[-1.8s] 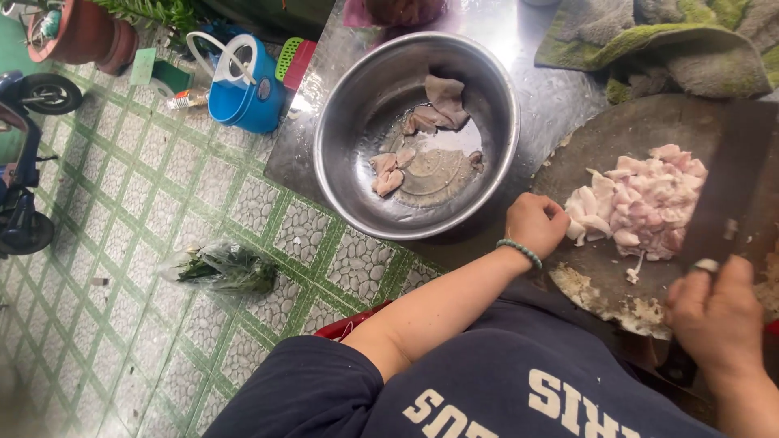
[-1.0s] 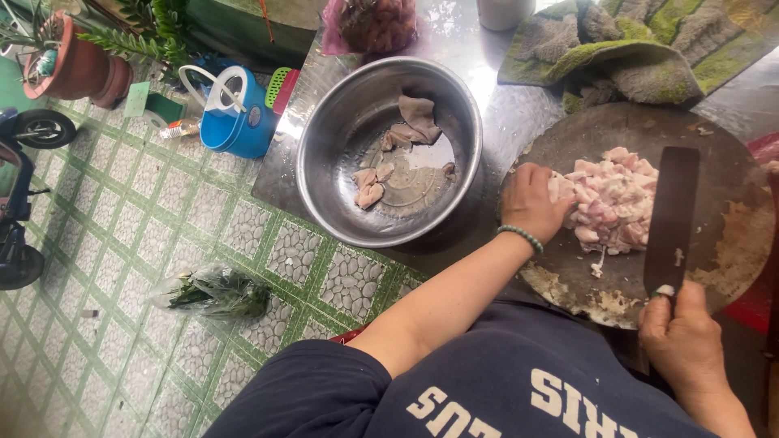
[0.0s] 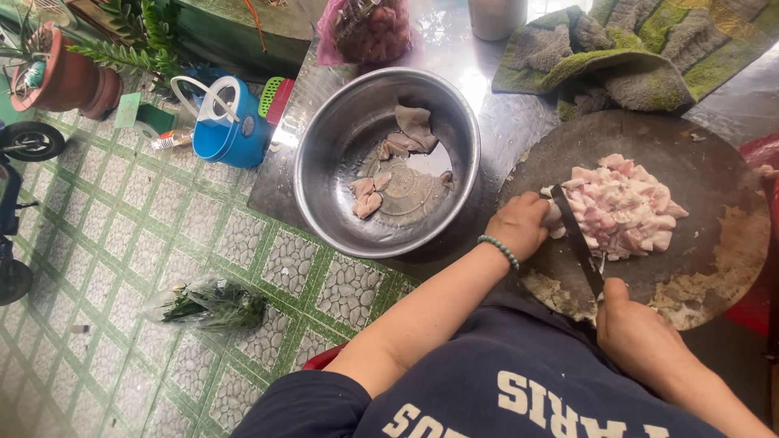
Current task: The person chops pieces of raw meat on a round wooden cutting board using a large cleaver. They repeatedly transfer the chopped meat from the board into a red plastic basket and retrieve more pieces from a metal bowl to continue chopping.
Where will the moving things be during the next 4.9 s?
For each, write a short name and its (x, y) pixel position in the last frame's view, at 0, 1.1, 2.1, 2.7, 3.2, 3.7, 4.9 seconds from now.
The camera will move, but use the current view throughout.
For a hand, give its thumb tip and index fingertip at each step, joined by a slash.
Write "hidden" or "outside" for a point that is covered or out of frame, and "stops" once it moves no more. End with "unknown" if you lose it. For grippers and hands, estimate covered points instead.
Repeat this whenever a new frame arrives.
large cleaver: (579, 243) (561, 223) (537, 194) (573, 226) (583, 221) stops
fatty meat strip: (551, 217) (547, 227) (548, 232) (539, 245) stops
flat slab of raw meat: (415, 125) (415, 125) (415, 125) (408, 134) (346, 128) (325, 172) (374, 222)
left hand: (545, 226)/(546, 211) (544, 236)/(546, 218) (545, 241)/(545, 230) (418, 136)/(399, 138) (355, 144)/(348, 126) (319, 178)/(315, 160) (378, 150)/(378, 144)
right hand: (608, 305)/(616, 298) (586, 281)/(593, 271) (560, 254)/(569, 243) (588, 294)/(604, 281) (597, 291)/(612, 283) (597, 291)/(613, 276) (594, 286)/(612, 278)

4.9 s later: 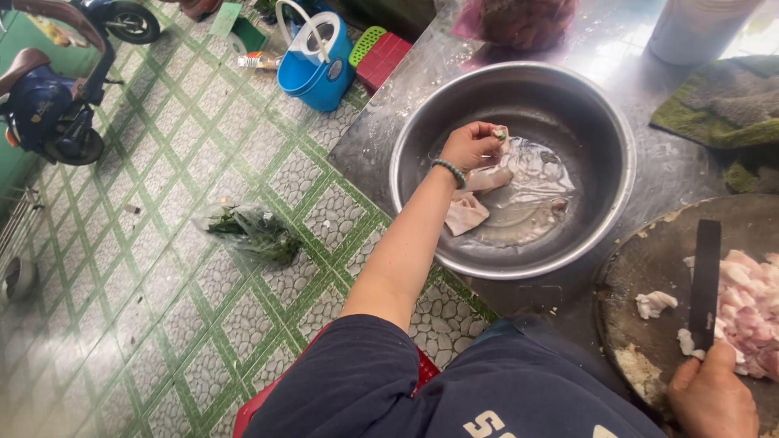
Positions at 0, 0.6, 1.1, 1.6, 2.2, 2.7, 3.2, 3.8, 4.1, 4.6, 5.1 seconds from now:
large cleaver: (705, 287) (703, 285) (703, 285) (706, 291) (703, 284) (730, 286) outside outside outside outside outside
pile of chopped meat: (750, 311) (750, 311) (750, 311) (750, 311) (750, 311) (750, 311) (760, 280) outside outside hidden hidden
small heap of diced meat: hidden hidden hidden hidden hidden hidden hidden (737, 321) (737, 321) (737, 321) (765, 330)
flat slab of raw meat: (465, 213) (490, 170) (471, 137) (481, 157) stops
small dark meat scrap: (559, 208) (559, 208) (559, 208) (563, 197) (573, 188) (680, 263) hidden hidden hidden hidden hidden
left hand: (500, 141)/(501, 134) (487, 179)/(482, 164) (472, 125)/(459, 138) (559, 197)/(564, 190) (566, 183)/(577, 182) (676, 263)/(684, 251) (740, 335)/(757, 212) outside outside outside (777, 303)/(773, 269)
right hand: (689, 364)/(714, 363) (686, 360)/(712, 365) (687, 360)/(712, 366) (688, 363)/(712, 365) (688, 353)/(709, 357) (721, 357)/(737, 352) outside outside outside outside outside

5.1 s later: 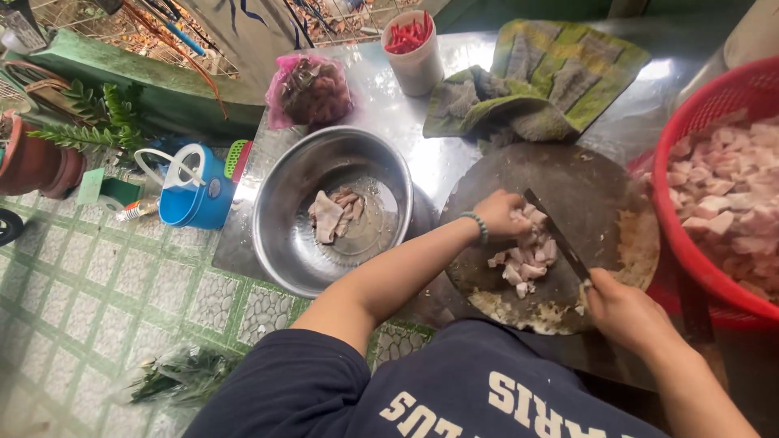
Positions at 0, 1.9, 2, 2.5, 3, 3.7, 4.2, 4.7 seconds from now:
large cleaver: (560, 241) (721, 218) (633, 270) (546, 292) (515, 309) outside (547, 251) (563, 249)
bits of white meat fat: hidden (581, 277) (581, 277) (500, 274) (511, 267) hidden hidden hidden
left hand: (527, 229)/(520, 208) (516, 235)/(526, 215) (492, 205)/(497, 181) (486, 284)/(488, 247) (502, 273)/(504, 247) (549, 198)/(548, 194) (439, 284)/(438, 273) (418, 302)/(407, 267)
right hand: (593, 292)/(595, 284) (724, 312)/(720, 327) (653, 347)/(657, 354) (538, 353)/(548, 358) (517, 346)/(512, 352) outside (565, 302)/(587, 282) (579, 304)/(596, 282)

